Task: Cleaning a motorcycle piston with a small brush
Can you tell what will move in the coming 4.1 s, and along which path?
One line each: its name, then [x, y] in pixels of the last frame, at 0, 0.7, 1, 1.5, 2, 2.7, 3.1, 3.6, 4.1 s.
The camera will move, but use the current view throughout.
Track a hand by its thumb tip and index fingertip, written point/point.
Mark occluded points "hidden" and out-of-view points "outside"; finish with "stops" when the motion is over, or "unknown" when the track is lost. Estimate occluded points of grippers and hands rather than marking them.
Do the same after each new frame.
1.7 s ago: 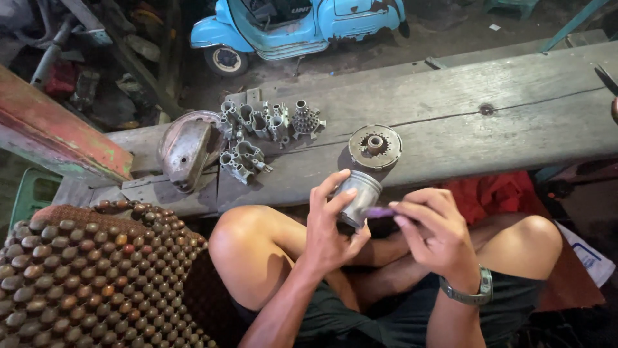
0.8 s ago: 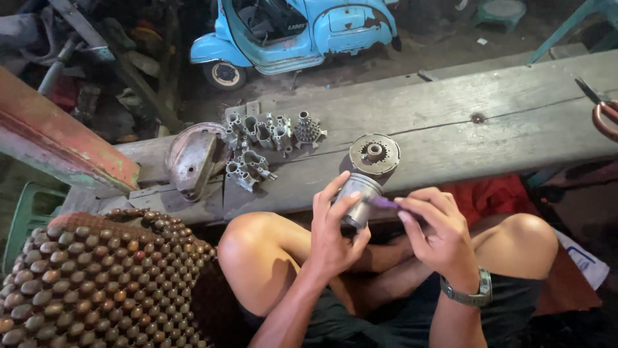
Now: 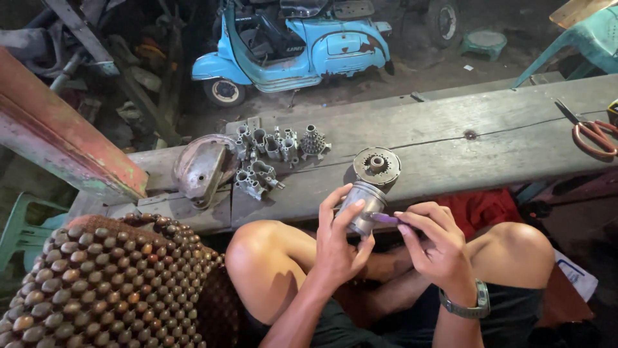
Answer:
silver metal piston: [363, 208] [371, 215] [373, 217] [375, 217] [386, 200] [400, 168] [406, 170] [409, 179] [416, 182]
purple toothbrush: [394, 220] [408, 220] [417, 218] [419, 216] [476, 173] [447, 160] stops
left hand: [370, 236]/[360, 201] [380, 236]/[365, 203] [386, 230]/[368, 201] [389, 233]/[369, 203] [404, 218]/[375, 188] [416, 180]/[383, 159] [422, 184]/[389, 161] [423, 199]/[394, 167] [432, 200]/[397, 168]
right hand: [402, 230]/[398, 215] [409, 233]/[403, 219] [412, 225]/[407, 219] [413, 225]/[408, 219] [462, 190]/[462, 181] [438, 175]/[438, 165] [434, 168]/[433, 157] [595, 120]/outside outside

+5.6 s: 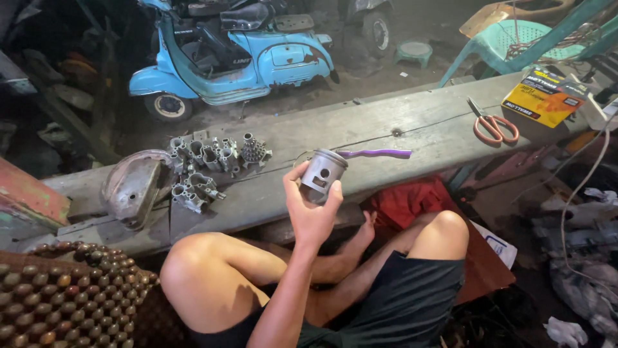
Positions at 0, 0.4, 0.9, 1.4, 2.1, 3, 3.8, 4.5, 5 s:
silver metal piston: [323, 175] [313, 170] [297, 176] [300, 182] [308, 187] [310, 185] [315, 187] [316, 192] [315, 193]
purple toothbrush: [375, 153] [375, 153] [366, 154] [368, 173] [361, 187] [342, 208] [344, 203] [353, 200] [351, 199]
left hand: [338, 185]/[306, 166] [328, 188]/[298, 160] [319, 188]/[282, 164] [318, 196]/[287, 171] [322, 201]/[296, 173] [325, 201]/[299, 173] [327, 206]/[302, 172] [328, 210]/[304, 176] [329, 210]/[304, 178]

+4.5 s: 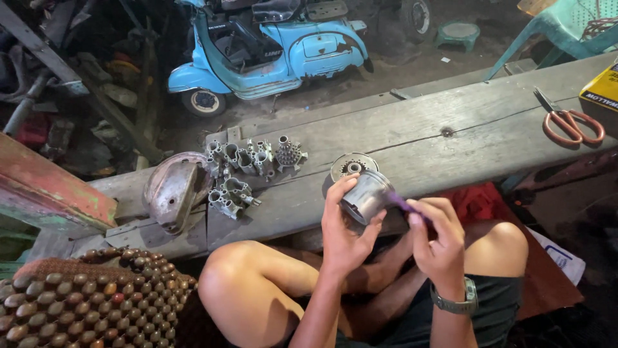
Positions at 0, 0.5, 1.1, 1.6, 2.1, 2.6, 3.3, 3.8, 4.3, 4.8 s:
silver metal piston: [366, 197] [365, 198] [364, 196] [351, 185] [349, 194] [347, 199] [361, 201] [363, 203] [368, 199] [376, 203]
purple toothbrush: [408, 207] [405, 205] [400, 218] [431, 201] [421, 200] [427, 198] [423, 200] [422, 200] [432, 193] [435, 199]
left hand: [379, 217]/[354, 180] [380, 217]/[353, 181] [380, 219]/[349, 180] [352, 202]/[339, 170] [336, 193]/[347, 170] [328, 191]/[353, 174] [345, 193]/[364, 172] [347, 194]/[368, 175] [348, 186]/[377, 175] [347, 188]/[385, 172]
right hand: [411, 218]/[410, 203] [409, 217]/[408, 202] [409, 224]/[413, 213] [434, 214]/[441, 203] [426, 214]/[432, 203] [431, 212]/[436, 200] [429, 218]/[434, 204] [427, 217]/[431, 204] [438, 210]/[441, 196] [443, 209]/[444, 201]

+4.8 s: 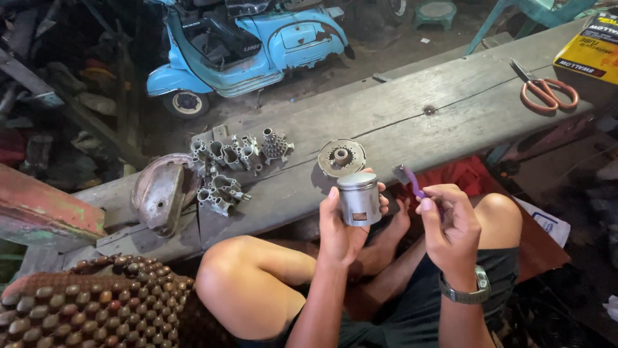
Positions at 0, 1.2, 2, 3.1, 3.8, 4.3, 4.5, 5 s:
silver metal piston: [359, 199] [361, 203] [357, 199] [352, 204] [346, 206] [358, 202] [359, 197] [356, 202]
purple toothbrush: [417, 190] [415, 190] [405, 200] [409, 196] [406, 200] [404, 204] [391, 213] [400, 207]
left hand: [329, 187]/[366, 168] [336, 191]/[372, 183] [342, 199]/[347, 165] [328, 197]/[362, 180] [321, 202]/[356, 178] [347, 212]/[358, 168] [354, 209]/[358, 168] [336, 195]/[361, 167]
right hand: [426, 200]/[426, 192] [424, 198]/[424, 191] [411, 204]/[411, 197] [417, 201]/[416, 195] [412, 205]/[411, 199] [409, 214]/[408, 203] [404, 221]/[405, 208] [409, 216]/[410, 204]

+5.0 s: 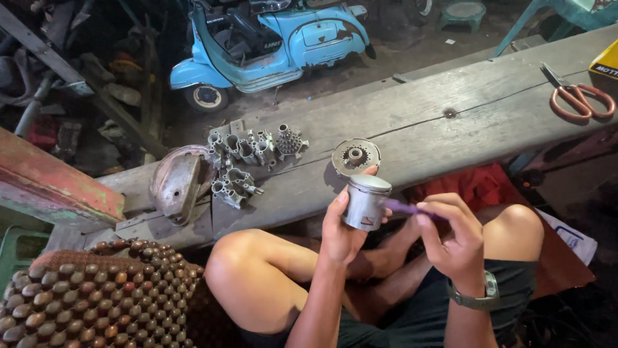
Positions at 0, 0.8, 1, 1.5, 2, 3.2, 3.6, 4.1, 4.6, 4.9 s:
silver metal piston: [366, 202] [362, 207] [361, 206] [359, 203] [361, 204] [373, 192] [359, 192] [340, 180] [348, 174] [351, 178]
purple toothbrush: [410, 210] [405, 213] [401, 213] [389, 223] [393, 222] [398, 218] [398, 207] [376, 190] [381, 188] [379, 183]
left hand: [345, 194]/[373, 168] [339, 196]/[373, 177] [337, 194]/[374, 177] [336, 191]/[375, 176] [335, 193]/[366, 167] [356, 190]/[369, 159] [344, 190]/[357, 153] [329, 194]/[324, 143] [354, 207]/[328, 143] [354, 204]/[331, 149]
right hand: [419, 219]/[421, 206] [412, 220]/[415, 208] [409, 222]/[413, 211] [404, 227]/[406, 216] [406, 222]/[405, 214] [413, 222]/[418, 211] [412, 213]/[414, 203] [401, 186]/[395, 176] [401, 183]/[396, 174] [396, 187]/[392, 178]

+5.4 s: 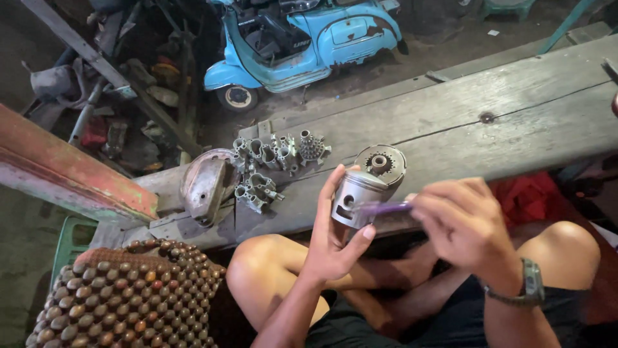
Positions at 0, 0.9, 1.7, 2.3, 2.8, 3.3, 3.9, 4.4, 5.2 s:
silver metal piston: [359, 199] [353, 203] [372, 222] [373, 216] [363, 211] [371, 214] [365, 227] [362, 227] [361, 223]
purple toothbrush: [394, 207] [436, 195] [410, 200] [407, 193] [421, 192] [437, 195] [411, 207] [410, 199] [407, 204]
left hand: [372, 231]/[340, 169] [367, 221]/[344, 180] [386, 246]/[370, 198] [382, 234]/[368, 196] [358, 213]/[358, 193] [354, 210]/[371, 190] [345, 211]/[371, 188] [344, 219]/[367, 188] [370, 229]/[357, 183]
right hand: [414, 213]/[409, 203] [446, 204]/[447, 191] [392, 249]/[381, 194] [387, 244]/[386, 190] [399, 238]/[397, 180] [434, 200]/[430, 184] [426, 207]/[415, 195] [420, 204]/[408, 192] [423, 207]/[409, 195]

